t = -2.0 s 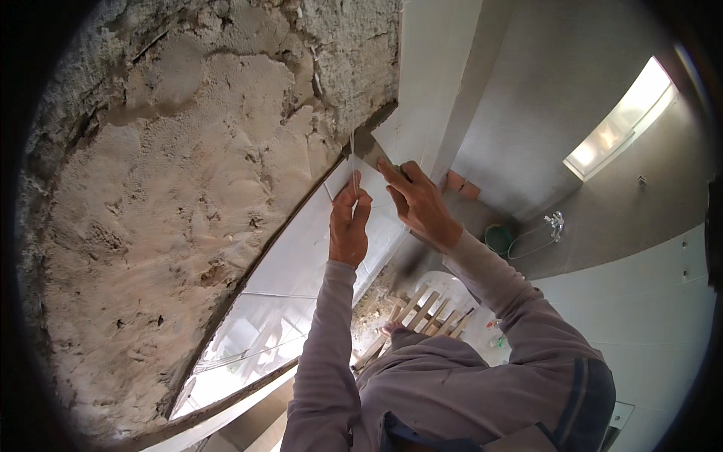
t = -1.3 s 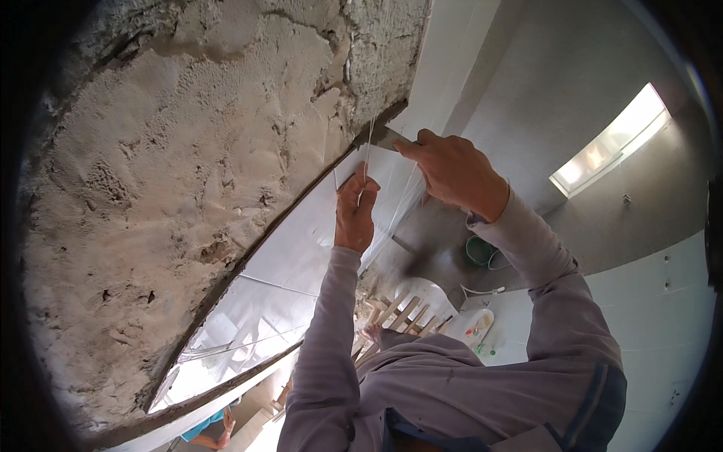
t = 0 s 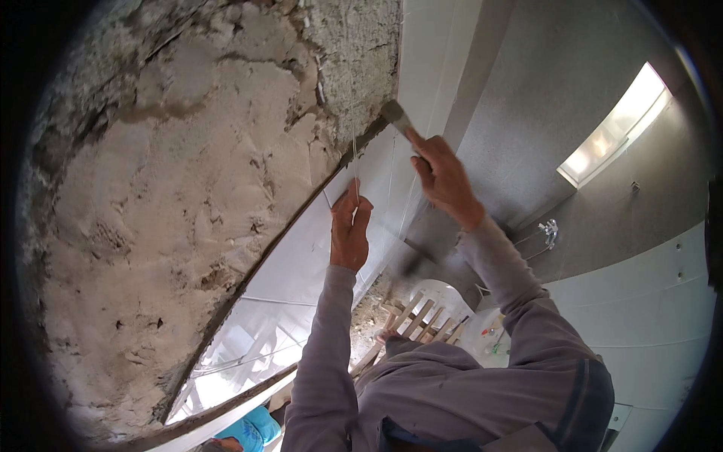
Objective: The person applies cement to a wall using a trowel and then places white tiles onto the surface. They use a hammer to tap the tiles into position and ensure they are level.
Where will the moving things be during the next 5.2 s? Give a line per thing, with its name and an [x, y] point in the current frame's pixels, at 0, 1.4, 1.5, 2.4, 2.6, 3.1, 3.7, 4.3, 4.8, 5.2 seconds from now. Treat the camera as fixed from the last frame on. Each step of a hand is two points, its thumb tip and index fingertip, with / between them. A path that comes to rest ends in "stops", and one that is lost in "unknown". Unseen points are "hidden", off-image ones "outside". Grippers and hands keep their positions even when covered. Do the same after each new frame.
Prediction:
metal putty knife: [408, 130] [422, 137] [410, 141] [409, 135] [406, 132] [404, 131] [387, 155] [362, 184] [354, 193] [364, 188]
left hand: [366, 205]/[367, 195] [366, 204]/[360, 186] [364, 206]/[358, 187] [365, 205]/[365, 201] [365, 201]/[368, 203] [364, 204]/[365, 198] [366, 202]/[363, 188] [385, 243]/[368, 219] [380, 392]/[380, 385] [368, 391]/[369, 388]
right hand: [415, 161]/[408, 132] [427, 153]/[421, 152] [413, 151]/[406, 153] [415, 144]/[418, 140] [418, 136]/[426, 138] [417, 129]/[426, 141] [405, 158]/[408, 166] [370, 217]/[367, 184] [355, 222]/[350, 195] [383, 217]/[368, 187]

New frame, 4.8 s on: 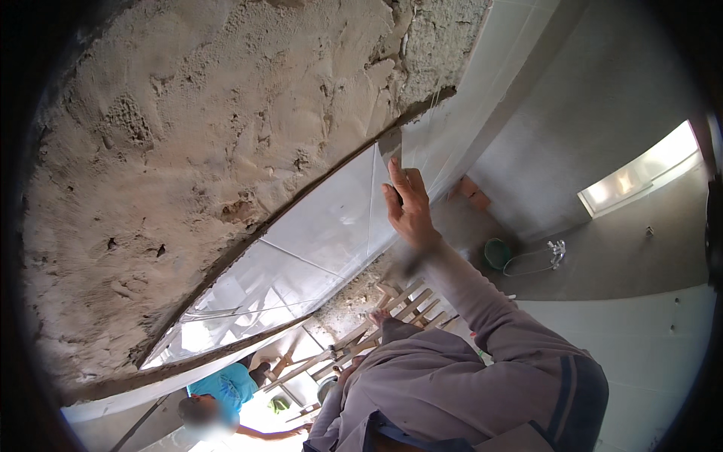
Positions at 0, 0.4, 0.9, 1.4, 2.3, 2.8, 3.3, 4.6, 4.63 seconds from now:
metal putty knife: [393, 158] [408, 154] [421, 138] [414, 163] [381, 175] [363, 184] [342, 363] [351, 397] [351, 398]
left hand: [365, 371]/[366, 364] [353, 367]/[354, 365] [347, 373]/[348, 371] [334, 367]/[337, 366] [338, 378]/[340, 376] [340, 395]/[345, 397] [416, 374]/[404, 374] [396, 360]/[394, 363] [396, 360]/[394, 363]
right hand: [387, 188]/[390, 159] [420, 187]/[415, 152] [456, 162]/[431, 139] [426, 178]/[410, 169] [394, 198]/[379, 175] [387, 216]/[370, 183] [347, 361]/[338, 357] [352, 389]/[354, 389] [352, 389]/[354, 389]

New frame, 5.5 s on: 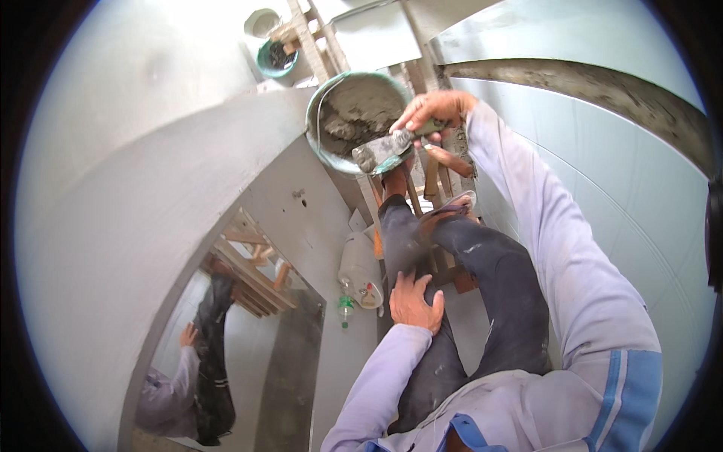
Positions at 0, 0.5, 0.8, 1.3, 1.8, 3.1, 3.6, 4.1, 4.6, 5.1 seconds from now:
metal putty knife: [395, 144] [637, 333] hidden [634, 440] [651, 415] hidden [640, 436] hidden hidden hidden
left hand: [439, 295]/[428, 277] [429, 242]/[425, 214] [466, 246]/[461, 222] [567, 316]/[563, 288] [493, 292]/[488, 271] [527, 292]/[514, 267] [529, 266]/[516, 241] [531, 269]/[520, 247] [509, 240]/[496, 218] [508, 231]/[495, 208]
right hand: [411, 129]/[392, 133] [640, 354]/[622, 331] outside/[630, 447] [631, 448]/[637, 433] [651, 408]/[650, 422] unknown

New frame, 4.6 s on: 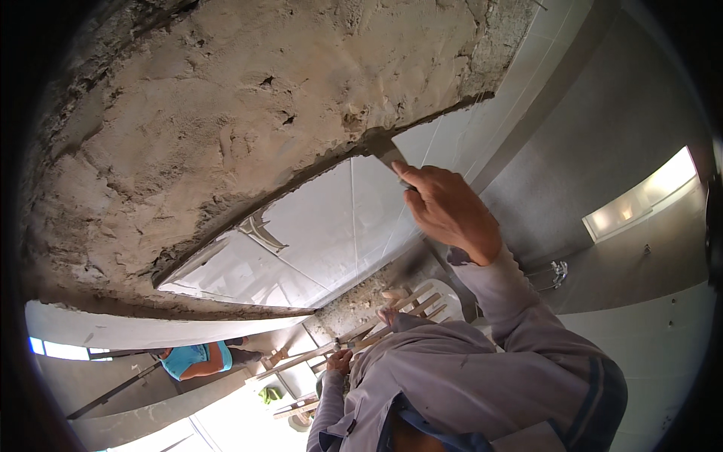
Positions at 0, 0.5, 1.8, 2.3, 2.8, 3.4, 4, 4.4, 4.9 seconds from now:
metal putty knife: [394, 160] [404, 169] [430, 146] [403, 156] [386, 166] [375, 170] [412, 156] [436, 147] [457, 144]
left hand: [350, 353]/[349, 353] [345, 358]/[343, 358] [345, 355]/[344, 356] [343, 356]/[341, 357] [342, 358]/[341, 359] [340, 360]/[340, 361] [339, 364]/[338, 365] [333, 365]/[331, 363] [334, 359]/[335, 359]
right hand: [413, 193]/[400, 164] [438, 189]/[419, 174] [440, 177]/[434, 152] [416, 184]/[412, 158] [402, 195]/[397, 173] [392, 198]/[384, 175] [423, 190]/[417, 158] [442, 182]/[445, 146] [465, 173]/[463, 147]

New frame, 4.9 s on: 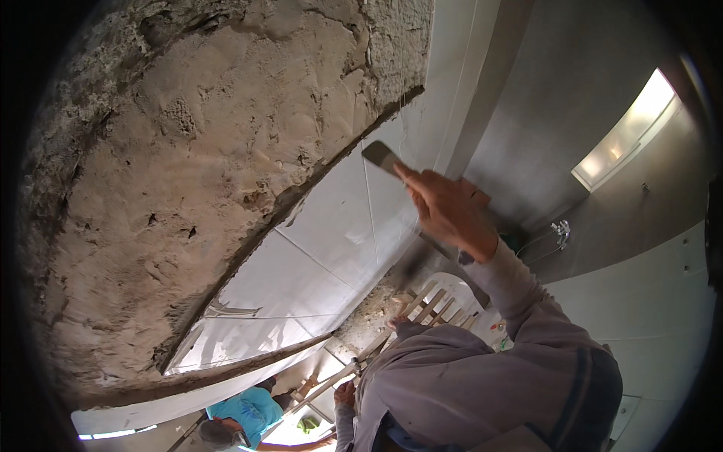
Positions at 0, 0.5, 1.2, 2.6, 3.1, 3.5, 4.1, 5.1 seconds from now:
metal putty knife: [391, 164] [357, 176] [363, 167] [362, 377] [370, 407] [380, 409] [385, 409] [337, 390]
left hand: [352, 382]/[353, 381] [357, 380]/[358, 379] [362, 386]/[363, 385] [439, 365]/[424, 370] [425, 360]/[418, 365] [423, 361]/[418, 364] [423, 362]/[418, 366] [409, 380]/[398, 384]
right hand: [409, 192]/[398, 166] [379, 205]/[366, 173] [370, 198]/[366, 170] [364, 372]/[359, 372] [369, 403]/[369, 401] [377, 405]/[379, 403] [382, 407]/[384, 407] [340, 379]/[339, 385]

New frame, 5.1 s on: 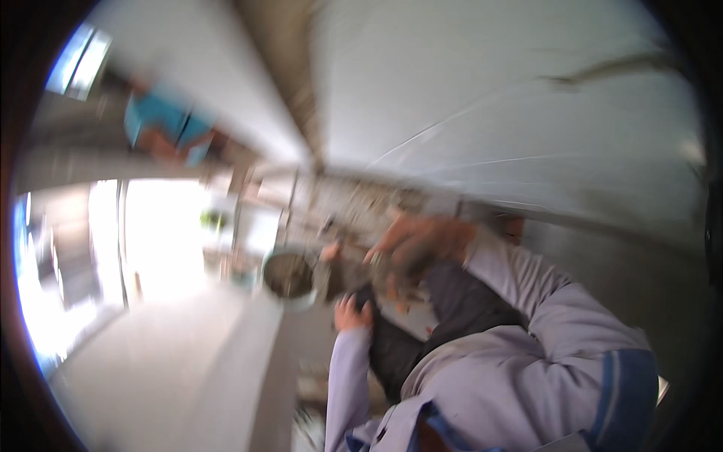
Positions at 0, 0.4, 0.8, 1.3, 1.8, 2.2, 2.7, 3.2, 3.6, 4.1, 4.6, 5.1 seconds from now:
metal putty knife: [359, 272] [653, 242] [682, 234] [672, 202] [668, 208] [675, 204] [673, 216] [676, 211] [657, 180] [676, 198] [678, 202] [679, 217]
left hand: [367, 308]/[351, 299] [357, 284]/[347, 271] [419, 250]/[416, 233] [523, 242]/[516, 223] [488, 260]/[476, 244] [469, 267]/[458, 252] [446, 261]/[435, 248] [428, 264]/[416, 251] [413, 267]/[401, 256] [413, 261]/[402, 253] [333, 280]/[327, 278] [323, 266]/[321, 262]
right hand: [391, 266]/[366, 267] [657, 286]/[652, 235] [674, 250]/[680, 233] [656, 216]/[674, 212] [654, 226]/[670, 214] [656, 224]/[677, 214] [658, 244]/[675, 226] [661, 241]/[680, 219] [635, 190]/[662, 184] [659, 224]/[678, 207] [664, 230]/[679, 210] [673, 232]/[675, 218]

